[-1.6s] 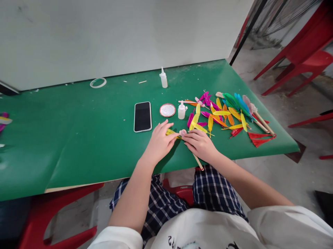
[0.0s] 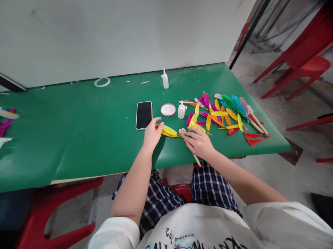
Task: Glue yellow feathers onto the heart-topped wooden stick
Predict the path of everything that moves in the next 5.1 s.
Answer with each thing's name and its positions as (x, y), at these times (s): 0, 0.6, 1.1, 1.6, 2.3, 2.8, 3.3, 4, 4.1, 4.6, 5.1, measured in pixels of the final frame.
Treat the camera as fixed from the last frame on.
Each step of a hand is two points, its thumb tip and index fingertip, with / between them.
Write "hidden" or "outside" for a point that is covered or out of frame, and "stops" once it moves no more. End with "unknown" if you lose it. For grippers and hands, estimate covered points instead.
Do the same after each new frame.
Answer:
yellow feather: (219, 113) (219, 113) (219, 113) (219, 113) (237, 100) (193, 114) (168, 127) (167, 127) (167, 127) (168, 123) (180, 134)
left hand: (164, 123)/(162, 119) (173, 129)/(169, 122) (173, 129)/(170, 123) (173, 128)/(170, 122) (190, 159)/(196, 154) (190, 164)/(195, 158) (190, 164)/(195, 158) (190, 164)/(195, 159) (190, 164)/(195, 158) (175, 152)/(179, 146) (166, 127)/(164, 129)
right hand: (186, 140)/(180, 137) (185, 141)/(180, 136) (184, 140)/(178, 136) (227, 112)/(226, 110) (233, 106)/(232, 109) (196, 122)/(196, 124) (173, 130)/(176, 133) (173, 131)/(178, 134) (174, 132)/(177, 134) (174, 127)/(176, 130) (186, 140)/(185, 140)

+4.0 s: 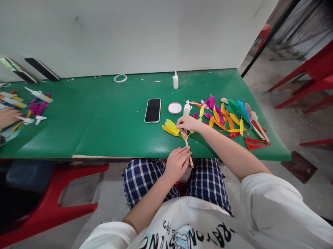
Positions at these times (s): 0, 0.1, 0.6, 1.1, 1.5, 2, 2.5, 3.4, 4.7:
yellow feather: (172, 128) (172, 128) (172, 128) (172, 129) (173, 128) (174, 116) (177, 110) (182, 124) (170, 111)
yellow feather: (172, 124) (171, 124) (173, 120) (183, 131) (184, 129) (204, 123) (177, 115) stops
white glue bottle with yellow label: (187, 109) (187, 109) (187, 109) (187, 109) (187, 109) (187, 109) (187, 109) (218, 94) (210, 95)
left hand: (188, 158)/(194, 154) (188, 158)/(193, 154) (176, 145)/(180, 140) (171, 123)/(169, 124) (171, 124)/(170, 125) (170, 111)/(169, 113) (180, 109)/(180, 111) (179, 120)/(189, 120) (175, 112)/(176, 112)
right hand: (177, 128)/(180, 131) (177, 128)/(180, 130) (177, 124)/(179, 126) (187, 136)/(187, 137) (187, 135)/(188, 136) (203, 129)/(205, 132) (187, 115)/(187, 109) (221, 88)/(228, 79) (196, 102)/(201, 101)

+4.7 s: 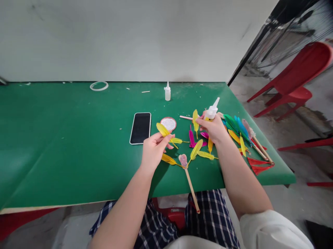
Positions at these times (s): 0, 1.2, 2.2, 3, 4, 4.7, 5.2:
yellow feather: (164, 131) (166, 132) (184, 157) (180, 155) (191, 169) stops
white glue bottle with yellow label: (212, 112) hidden (209, 123) (201, 128) (206, 126) stops
left hand: (173, 135)/(172, 132) (173, 135)/(174, 134) (184, 150)/(191, 147) (179, 148)/(187, 145) (193, 161)/(201, 158) unknown

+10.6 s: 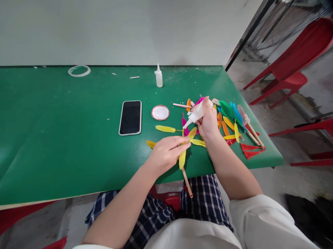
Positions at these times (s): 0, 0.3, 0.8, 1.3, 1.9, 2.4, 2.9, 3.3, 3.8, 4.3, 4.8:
white glue bottle with yellow label: (197, 113) (197, 114) (197, 114) (198, 113) (198, 113) (198, 113) (200, 112) (201, 113) (205, 118) stops
right hand: (208, 96)/(195, 110) (208, 96)/(196, 110) (209, 96)/(195, 110) (210, 96)/(198, 110) (211, 96)/(197, 110) (210, 96)/(197, 109) (214, 97)/(198, 109) (214, 100)/(197, 110) (209, 113)/(197, 117) (203, 117)/(196, 119) (201, 118)/(195, 120)

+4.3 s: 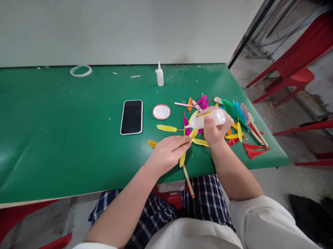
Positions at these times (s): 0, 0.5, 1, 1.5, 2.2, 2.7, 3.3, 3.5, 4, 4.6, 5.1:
yellow feather: (183, 156) (182, 156) (183, 156) (183, 157) (183, 157) (183, 158) (181, 157) (181, 157) (167, 152) (149, 127) (161, 136)
white glue bottle with yellow label: (207, 120) (207, 120) (207, 119) (206, 118) (206, 121) (203, 117) (214, 119) (213, 117) (202, 104) (187, 106) (180, 114)
left hand: (187, 148)/(193, 144) (186, 148)/(193, 145) (186, 148)/(193, 145) (187, 149)/(193, 145) (186, 148)/(193, 144) (186, 150)/(195, 146) (185, 148)/(194, 145) (186, 148)/(195, 145) (175, 142)/(181, 135) (155, 125)/(152, 119) (164, 133)/(163, 125)
right hand: (205, 116)/(198, 118) (203, 117)/(197, 119) (203, 116)/(198, 118) (202, 114)/(198, 117) (201, 118)/(197, 120) (197, 113)/(196, 117) (224, 119)/(201, 115) (220, 116)/(202, 114) (200, 99)/(199, 102) (183, 113)/(188, 104) (177, 121)/(179, 105)

